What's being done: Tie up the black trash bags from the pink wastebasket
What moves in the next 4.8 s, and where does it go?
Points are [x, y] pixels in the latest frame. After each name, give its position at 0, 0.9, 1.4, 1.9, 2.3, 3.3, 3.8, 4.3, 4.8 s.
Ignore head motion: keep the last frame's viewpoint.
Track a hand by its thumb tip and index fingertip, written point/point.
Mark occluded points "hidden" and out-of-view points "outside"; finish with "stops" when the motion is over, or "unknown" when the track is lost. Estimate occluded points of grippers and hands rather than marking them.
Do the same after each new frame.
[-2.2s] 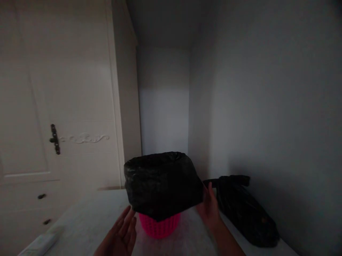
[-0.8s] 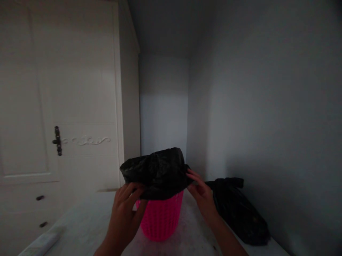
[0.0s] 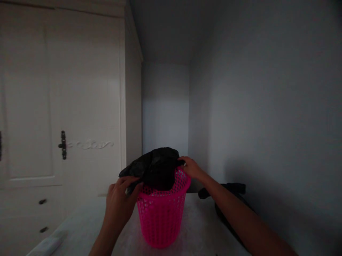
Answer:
black trash bag: [155, 169] [76, 169] [82, 192] [88, 216] stops
black trash bag with handles and rubbish: [231, 206] [231, 206] [231, 206] [239, 217] [228, 201] [169, 181] [170, 185] [171, 189] [171, 186]
right hand: [180, 166]/[176, 160] [120, 156]/[107, 147] [177, 163]/[172, 159] [227, 200]/[224, 182] [223, 174]/[225, 178] [169, 164]/[170, 153] [178, 176]/[182, 175] [173, 172]/[174, 174] [182, 174]/[184, 175]

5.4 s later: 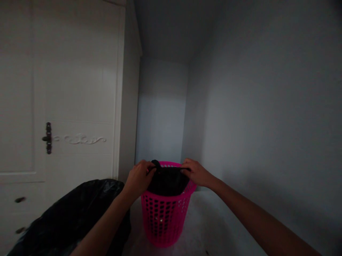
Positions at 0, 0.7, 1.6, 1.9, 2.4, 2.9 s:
black trash bag with handles and rubbish: [168, 183] [168, 179] [163, 201] [165, 201] [165, 204] [161, 198]
left hand: [155, 168]/[157, 168] [152, 165]/[152, 165] [123, 212]/[118, 202] [135, 191]/[134, 184] [124, 223]/[135, 204] [131, 179]/[131, 173]
right hand: [180, 170]/[178, 174] [184, 165]/[187, 173] [206, 198]/[205, 189] [204, 188]/[202, 182] [202, 206]/[196, 180] [203, 181]/[194, 177]

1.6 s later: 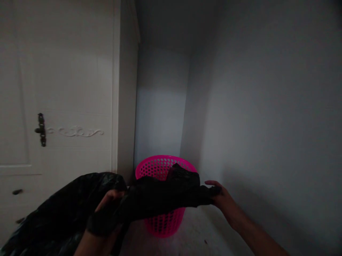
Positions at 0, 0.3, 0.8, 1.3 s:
left hand: [121, 207]/[117, 196] [134, 185]/[133, 178] [123, 217]/[134, 199] [129, 173]/[130, 167]
right hand: [206, 192]/[205, 184] [204, 182]/[202, 176] [202, 200]/[197, 174] [204, 176]/[195, 171]

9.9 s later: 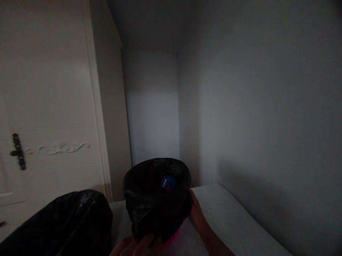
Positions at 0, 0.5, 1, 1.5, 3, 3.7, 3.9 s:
black trash bag with handles and rubbish: [158, 199] [158, 199] [159, 195] [163, 188] [154, 181] [156, 177] [154, 176]
right hand: [186, 196]/[182, 187] [187, 195]/[183, 187] [189, 196]/[193, 181] [192, 189]/[196, 174] [148, 196]/[137, 176] [141, 190]/[141, 194] [140, 193]/[140, 192]

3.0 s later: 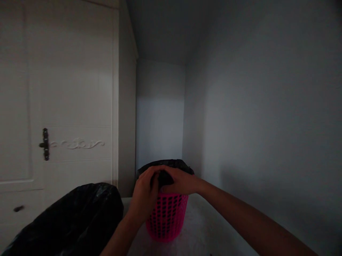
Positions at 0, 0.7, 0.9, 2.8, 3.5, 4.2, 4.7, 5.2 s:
left hand: [156, 175]/[162, 169] [138, 171]/[139, 169] [141, 167]/[140, 164] [148, 163]/[152, 165] [143, 163]/[147, 165] stops
right hand: [160, 189]/[151, 172] [154, 185]/[153, 188] [153, 187]/[152, 187] [184, 163]/[187, 174] [180, 162]/[180, 168] [177, 156]/[178, 164] [178, 159]/[178, 155] [178, 159]/[182, 157]

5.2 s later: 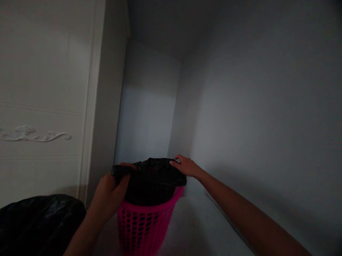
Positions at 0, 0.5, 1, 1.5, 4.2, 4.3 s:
left hand: [129, 172]/[134, 169] [140, 168]/[141, 164] [143, 168]/[146, 165] [128, 155]/[136, 157] [144, 146]/[155, 160] [141, 145]/[154, 154]
right hand: [169, 162]/[173, 161] [173, 153]/[170, 145] [160, 153]/[163, 154] [177, 162]/[172, 153] [155, 156]/[153, 165] [154, 159]/[153, 162]

